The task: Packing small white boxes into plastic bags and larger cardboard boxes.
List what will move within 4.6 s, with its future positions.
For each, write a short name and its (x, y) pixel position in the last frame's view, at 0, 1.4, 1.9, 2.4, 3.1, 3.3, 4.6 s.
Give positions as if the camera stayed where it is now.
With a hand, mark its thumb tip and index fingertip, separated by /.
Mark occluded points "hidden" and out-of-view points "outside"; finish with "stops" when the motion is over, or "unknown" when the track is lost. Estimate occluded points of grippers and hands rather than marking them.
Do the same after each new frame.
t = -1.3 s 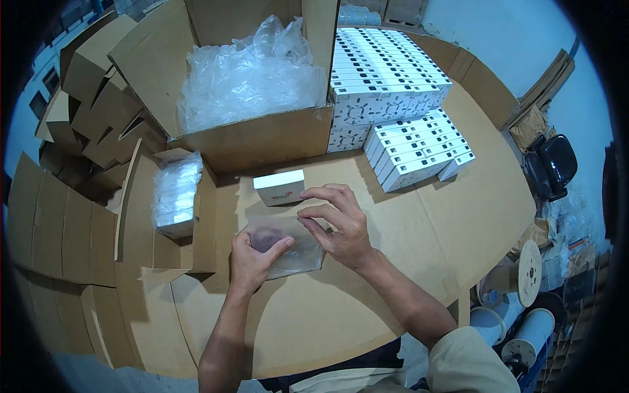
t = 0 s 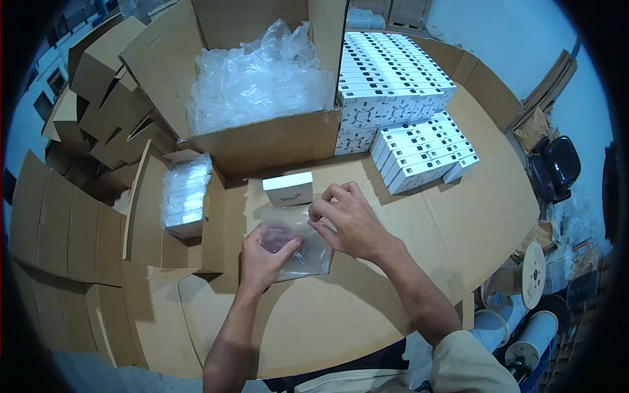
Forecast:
small white box with red logo: (289, 190) (289, 190) (290, 187) (313, 156) (300, 184) (300, 192) (285, 220)
clear plastic bag: (298, 247) (294, 233) (293, 229) (293, 231) (294, 234) (294, 236) (288, 230)
left hand: (300, 242)/(289, 231) (301, 248)/(286, 232) (303, 245)/(288, 233) (301, 247)/(285, 232) (303, 248)/(288, 232) (302, 248)/(289, 231) (277, 222)/(273, 216)
right hand: (314, 226)/(314, 215) (311, 186)/(304, 176) (307, 193)/(301, 172) (329, 174)/(345, 159) (325, 184)/(335, 175) (323, 187)/(333, 177) (307, 197)/(304, 190)

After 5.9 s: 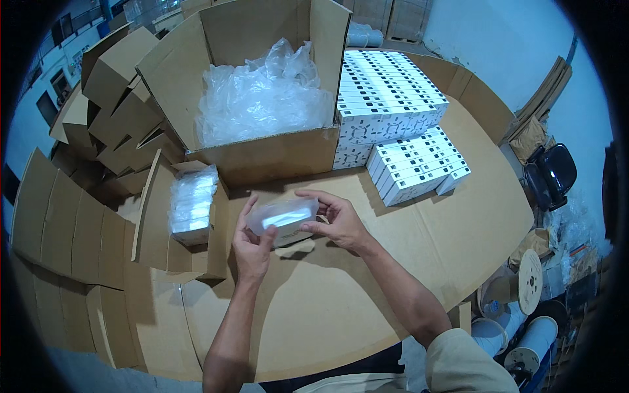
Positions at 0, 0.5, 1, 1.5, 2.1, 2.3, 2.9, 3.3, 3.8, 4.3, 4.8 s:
small white box with red logo: (288, 226) (291, 231) (289, 230) (291, 228) (296, 227) (296, 225) (290, 228) (296, 230) (285, 210) (201, 214) (185, 231)
clear plastic bag: (285, 221) (288, 229) (288, 227) (289, 223) (296, 224) (296, 223) (289, 226) (295, 228) (282, 208) (195, 211) (181, 229)
left hand: (271, 219)/(263, 199) (281, 230)/(282, 224) (271, 222)/(268, 226) (271, 218)/(260, 213) (292, 237)/(291, 231) (291, 232)/(288, 223) (291, 227)/(280, 212) (295, 231)/(289, 220) (292, 280)/(260, 249) (296, 314)/(272, 285) (296, 316)/(275, 286)
right hand: (306, 212)/(297, 198) (308, 228)/(299, 220) (309, 219)/(311, 220) (310, 231)/(298, 215) (308, 231)/(303, 212) (307, 230)/(303, 212) (305, 228)/(299, 211) (312, 229)/(304, 213) (309, 214)/(304, 197) (234, 221)/(234, 203) (209, 232)/(199, 222)

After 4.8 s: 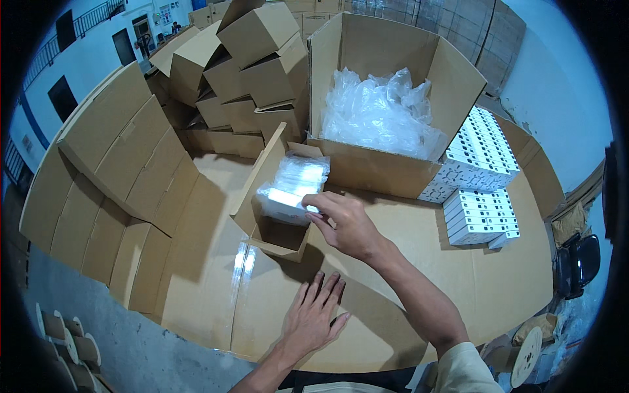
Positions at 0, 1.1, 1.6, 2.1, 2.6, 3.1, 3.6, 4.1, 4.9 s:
small white box with red logo: (288, 206) (280, 217) stops
small white box with red logo: (504, 240) (504, 240) (504, 240) (502, 238) (498, 249) (488, 262) (425, 243) (382, 214) (378, 217)
left hand: (347, 316)/(340, 283) (341, 311)/(335, 276) (358, 254)/(359, 226) (353, 234)/(354, 211) unknown
right hand: (310, 215)/(305, 203) (331, 242)/(332, 201) (444, 251)/(457, 225) (499, 255)/(510, 235) (501, 260)/(508, 246) (492, 271)/(497, 259) (432, 253)/(436, 239) (393, 232)/(398, 217) (391, 233)/(400, 220)

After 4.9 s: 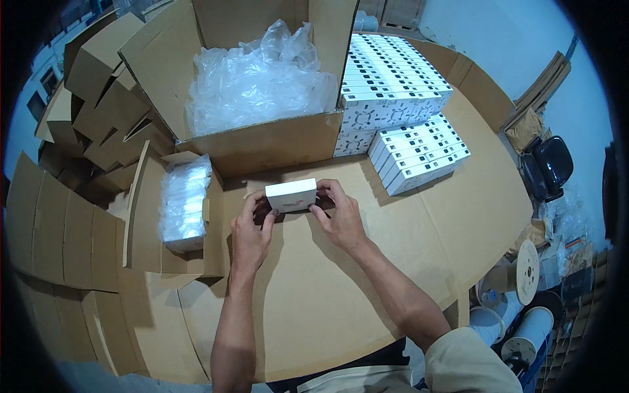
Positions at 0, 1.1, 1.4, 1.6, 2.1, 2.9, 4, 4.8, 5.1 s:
clear plastic bag: hidden hidden hidden (276, 39) (258, 12) (320, 247) (315, 259) (308, 262) (311, 264)
left hand: (272, 213)/(266, 195) (264, 93)/(265, 82) (296, 56)/(273, 42) (293, 56)/(280, 56) (259, 26)/(254, 25) (307, 253)/(306, 229) (292, 242)/(291, 240) (279, 233)/(274, 235) (292, 242)/(277, 234)
right hand: (314, 207)/(319, 189) (324, 237)/(322, 211) (325, 242)/(323, 216) (322, 241)/(320, 215) (322, 240)/(320, 216) (339, 217)/(324, 212) (329, 227)/(328, 222) (315, 263)/(309, 240) (327, 228)/(325, 224)

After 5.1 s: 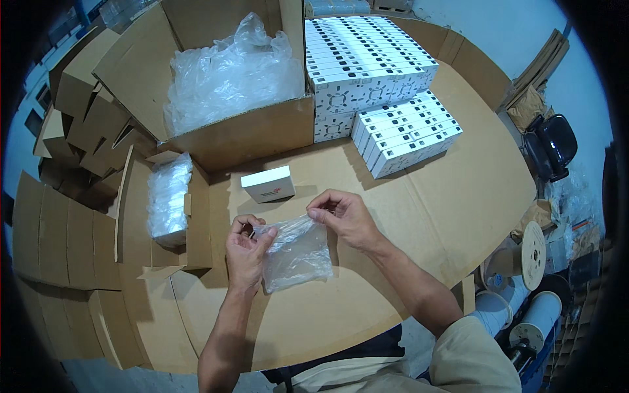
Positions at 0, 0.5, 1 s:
clear plastic bag: (295, 253) (293, 243) (279, 243)
left hand: (274, 231)/(260, 224) (266, 224)/(272, 228) (240, 216)/(253, 222)
right hand: (308, 216)/(307, 211) (296, 227)/(300, 211) (321, 235)/(300, 199)

